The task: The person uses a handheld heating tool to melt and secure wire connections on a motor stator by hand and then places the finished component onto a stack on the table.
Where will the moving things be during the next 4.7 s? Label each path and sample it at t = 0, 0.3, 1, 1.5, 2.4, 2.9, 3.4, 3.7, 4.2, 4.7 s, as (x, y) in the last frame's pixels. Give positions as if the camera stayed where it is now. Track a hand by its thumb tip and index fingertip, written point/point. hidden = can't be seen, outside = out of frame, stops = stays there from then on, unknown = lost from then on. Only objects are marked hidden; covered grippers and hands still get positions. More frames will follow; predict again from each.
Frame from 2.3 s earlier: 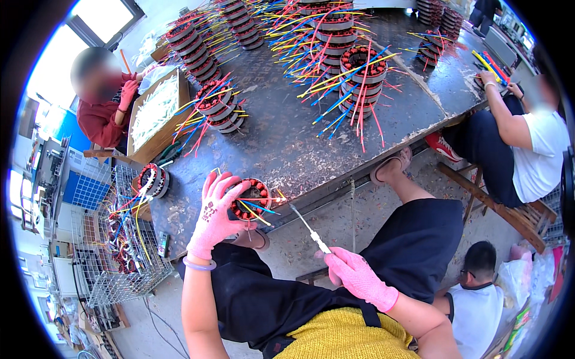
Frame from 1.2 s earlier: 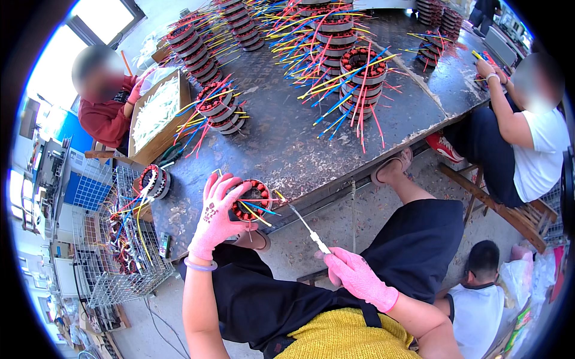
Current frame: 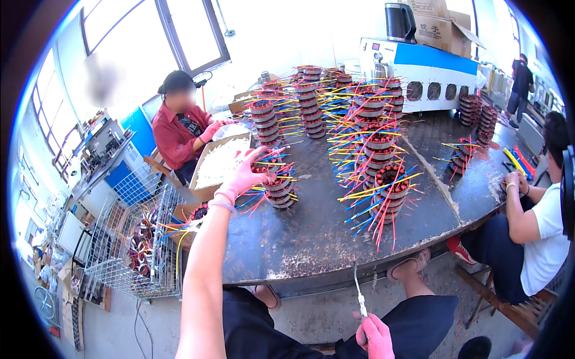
white-handled gas torch: (363, 309) (366, 307) (364, 308) (399, 303) (378, 315) (333, 319) (327, 321) (321, 323) stops
motor stator with colored wires: (393, 180) (393, 180) (393, 180) (393, 180) (311, 235) (273, 256) (273, 255) (272, 256) (275, 257) (276, 258)
left hand: (272, 180)/(264, 147) (280, 186)/(272, 153) (275, 194)/(272, 151) (384, 207)/(377, 177) (319, 260)/(313, 210) (280, 277)/(271, 236) (289, 272)/(274, 234) (276, 278)/(272, 237) stops
right hand: (365, 316)/(360, 330) (369, 315)/(364, 331) (365, 318)/(361, 334) (399, 314)/(386, 310) (378, 328)/(367, 322) (335, 327)/(326, 327) (328, 330)/(321, 330) (323, 332)/(316, 331) stops

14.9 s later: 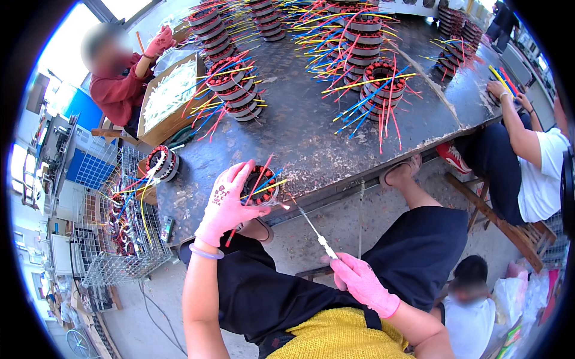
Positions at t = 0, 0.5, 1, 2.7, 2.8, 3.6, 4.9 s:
left hand: (265, 211)/(252, 163) (262, 214)/(261, 169) stops

